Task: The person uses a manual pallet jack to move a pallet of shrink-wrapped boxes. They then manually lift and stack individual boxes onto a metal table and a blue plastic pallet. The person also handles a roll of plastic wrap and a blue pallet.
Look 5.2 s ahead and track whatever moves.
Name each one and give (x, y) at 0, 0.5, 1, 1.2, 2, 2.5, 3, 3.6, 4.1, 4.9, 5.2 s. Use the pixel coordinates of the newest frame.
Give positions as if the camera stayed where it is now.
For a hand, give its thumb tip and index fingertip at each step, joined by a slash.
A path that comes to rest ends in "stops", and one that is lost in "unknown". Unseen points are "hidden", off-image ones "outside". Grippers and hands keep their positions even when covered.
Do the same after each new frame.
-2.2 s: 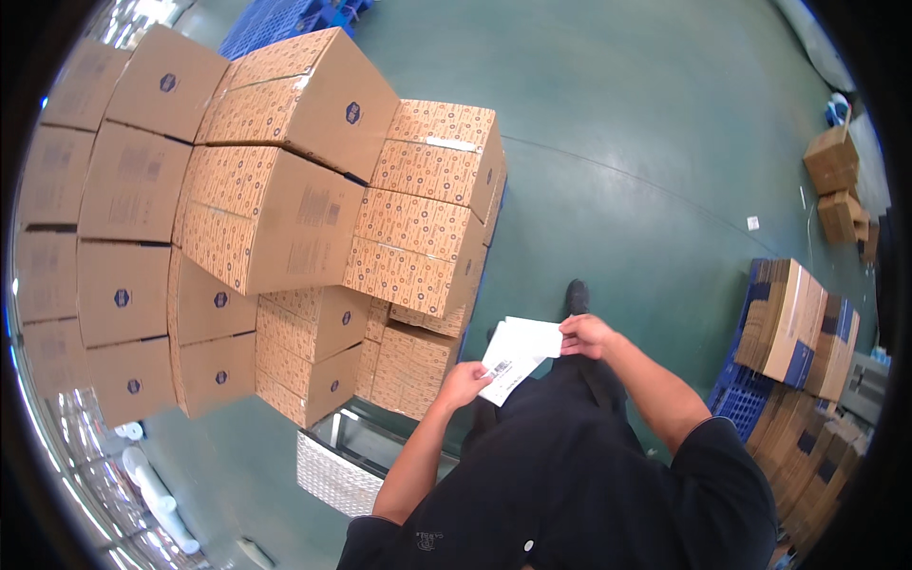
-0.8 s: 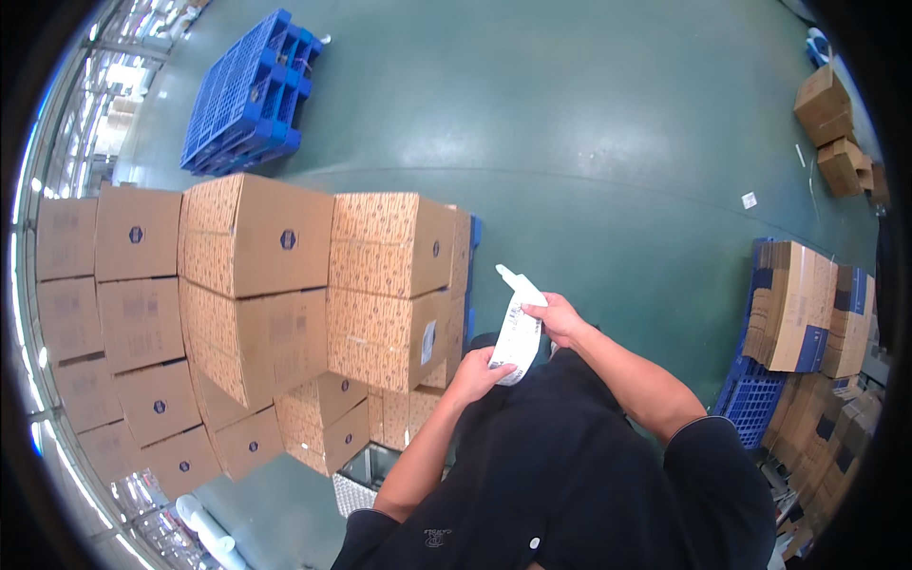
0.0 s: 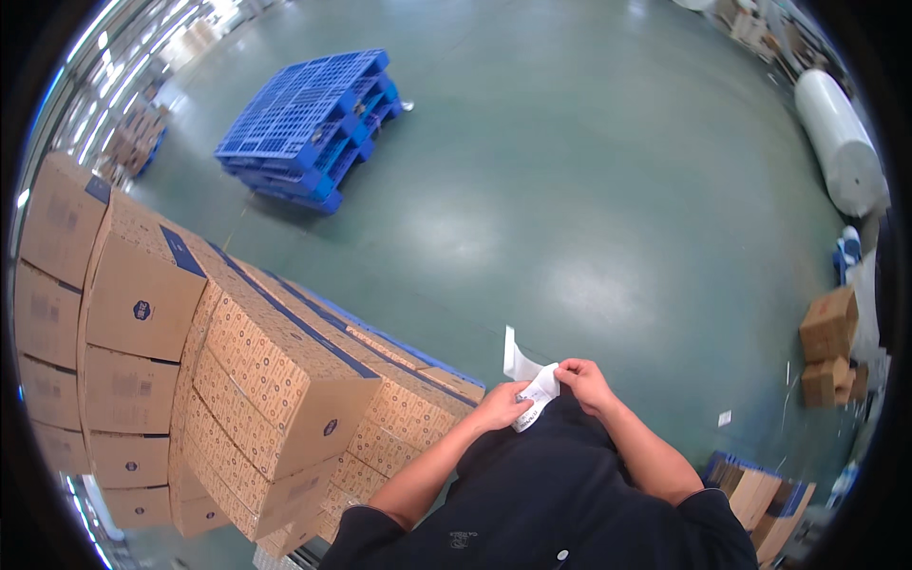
white label backing strip: (527, 379) (468, 332) (420, 328) (411, 336) (298, 189) (220, 205) (206, 226) (213, 259) (180, 300) (143, 403) (152, 436)
white printed label: (543, 385) (506, 249) (337, 300) (337, 338) hidden hidden hidden hidden hidden hidden hidden
white printed label: hidden hidden hidden hidden (266, 176) (202, 185) (181, 212) (169, 321) (183, 338) hidden hidden
white printed label: hidden hidden hidden hidden hidden hidden hidden hidden (164, 295) (130, 395) (137, 428)
left hand: (528, 402)/(533, 389) (463, 372)/(460, 369) (425, 349)/(423, 353) (417, 341)/(416, 347) (289, 197)/(293, 198) (228, 194)/(231, 198) (204, 224)/(207, 229) (210, 245)/(217, 250) (178, 301)/(183, 303) (148, 415)/(149, 411) (158, 446)/(161, 441)
right hand: (555, 370)/(555, 375) (508, 235)/(505, 239) (346, 309)/(343, 302) (373, 343)/(365, 345) (287, 194)/(289, 196) (220, 195)/(223, 196) (198, 218)/(199, 218) (189, 323)/(192, 328) (181, 310)/(189, 311) (138, 403)/(138, 407) (146, 433)/(145, 435)

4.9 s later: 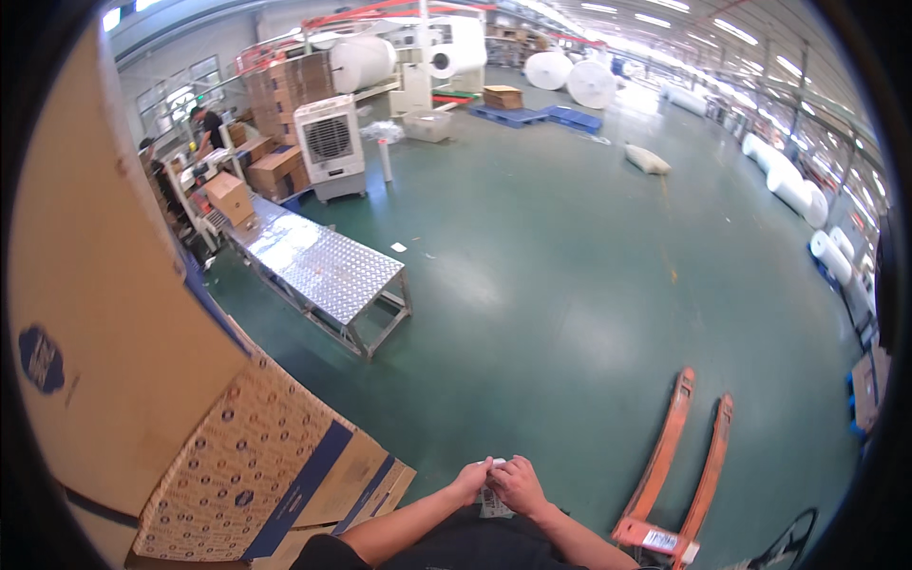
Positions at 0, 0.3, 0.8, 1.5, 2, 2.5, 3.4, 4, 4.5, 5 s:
white label backing strip: (496, 482) (475, 413) (436, 370) (426, 466) (472, 421) (426, 425) (369, 391) (290, 274) (265, 269) (192, 342)
white printed label: (494, 499) (482, 420) (460, 351) (334, 347) (301, 388) (301, 387) (301, 387) hidden hidden hidden
left hand: (491, 455)/(503, 462) (465, 397)/(477, 406) (439, 364)/(450, 363) (427, 468)/(440, 469) (458, 425)/(475, 423) (416, 427)/(437, 435) (367, 389)/(368, 397) (281, 277)/(287, 285) (262, 272)/(269, 271) (195, 334)/(193, 347)
right hand: (494, 480)/(495, 470) (480, 414)/(480, 408) (458, 358)/(454, 355) (350, 354)/(348, 351) (307, 397)/(306, 392) (374, 407)/(373, 416) (390, 314)/(397, 315) (290, 264)/(288, 266) (262, 271)/(259, 269) (253, 262)/(255, 263)

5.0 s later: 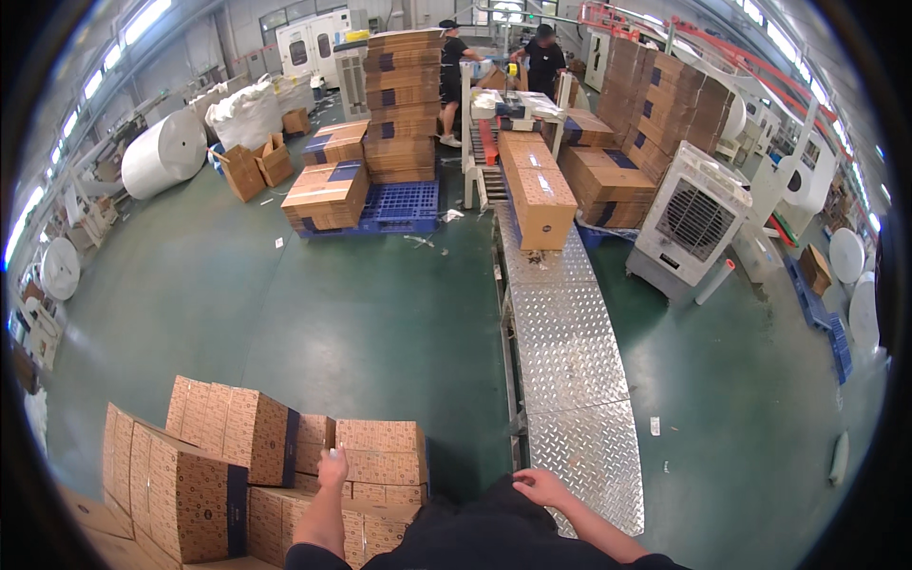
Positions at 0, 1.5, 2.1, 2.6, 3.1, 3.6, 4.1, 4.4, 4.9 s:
left hand: (345, 452)/(332, 453) (618, 541)/(619, 543) unknown
right hand: (514, 485)/(514, 476) outside outside outside outside unknown

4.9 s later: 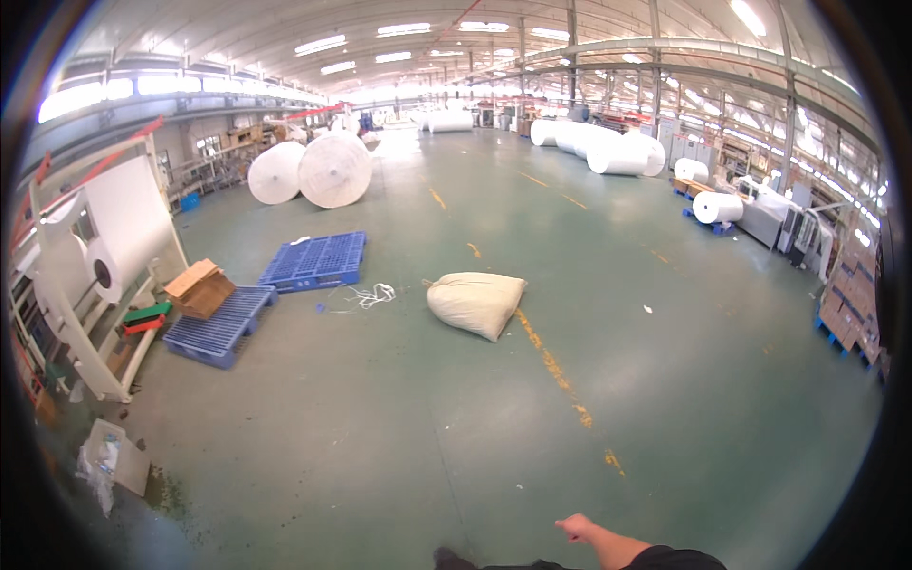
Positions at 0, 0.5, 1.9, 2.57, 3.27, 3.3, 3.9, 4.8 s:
blue plastic pallet: (316, 262) (316, 262) (316, 262) (316, 262) (316, 262) (316, 262) (316, 262) (335, 254)
left hand: outside (365, 438)/(366, 446) (392, 280)/(393, 287) (356, 226)/(359, 229) (370, 223)/(374, 227) (369, 222)/(372, 227) (387, 211)/(385, 216) (376, 244)/(379, 249)
right hand: (556, 524)/(568, 533) (533, 455)/(539, 462) (453, 245)/(455, 245) (417, 223)/(418, 222) (379, 211)/(381, 211) (378, 212)/(379, 211) (375, 243)/(378, 244) (365, 222)/(365, 226)

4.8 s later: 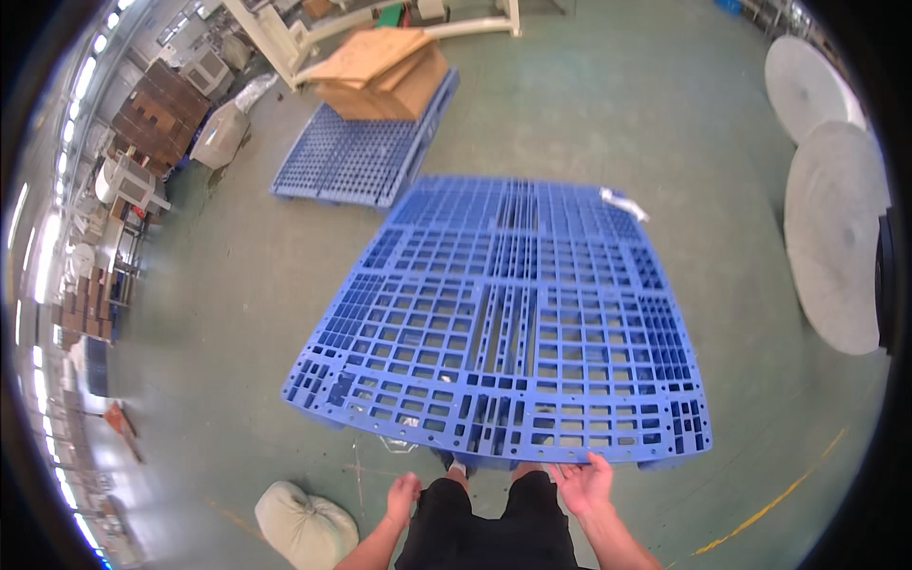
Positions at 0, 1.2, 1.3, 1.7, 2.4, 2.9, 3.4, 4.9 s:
blue plastic pallet: (509, 292) (503, 247) (484, 258) (384, 267) (227, 227) (177, 224) (147, 253) (106, 303)
left hand: (410, 475)/(415, 477) (392, 214)/(412, 223) (380, 216)/(401, 224) (245, 234)/(262, 234) (143, 238)/(158, 240) (125, 228)/(134, 231) (114, 262)/(122, 266) (112, 314)/(114, 312)

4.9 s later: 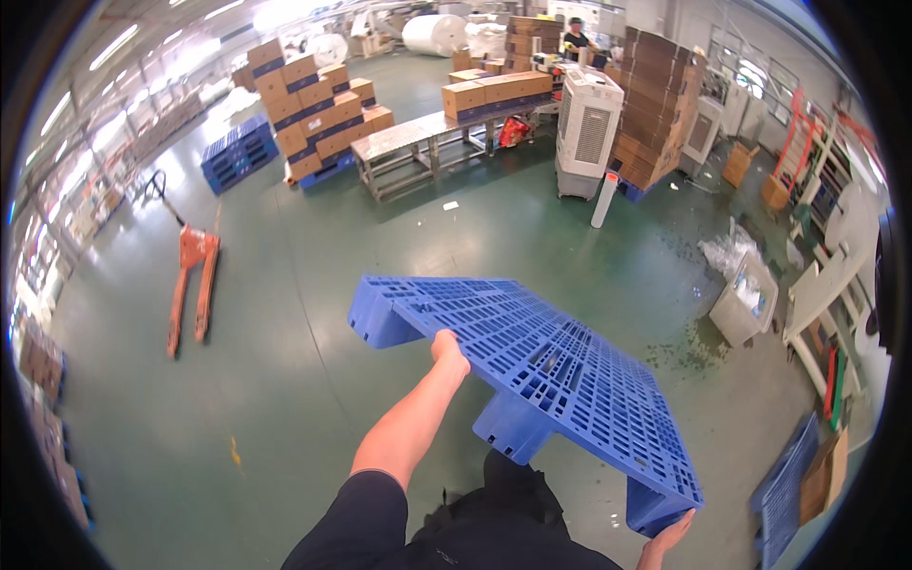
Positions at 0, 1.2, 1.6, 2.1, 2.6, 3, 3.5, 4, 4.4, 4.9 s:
blue plastic pallet: (549, 373) (460, 287) stops
left hand: (453, 331)/(458, 329) (361, 338)/(357, 343) (352, 395)/(347, 400) (328, 371)/(325, 377) (411, 331)/(407, 335) (441, 315)/(440, 320) (460, 328)/(458, 334) (506, 309)/(505, 315) (506, 286)/(505, 290) (526, 236)/(527, 240)
right hand: (695, 512)/(690, 506) (424, 430)/(440, 435) (407, 535)/(408, 541) (449, 459)/(447, 465) (493, 473)/(486, 478) (534, 426)/(531, 431) (612, 365)/(609, 373) (633, 375)/(628, 385) (637, 294)/(634, 302) (627, 231)/(626, 241)

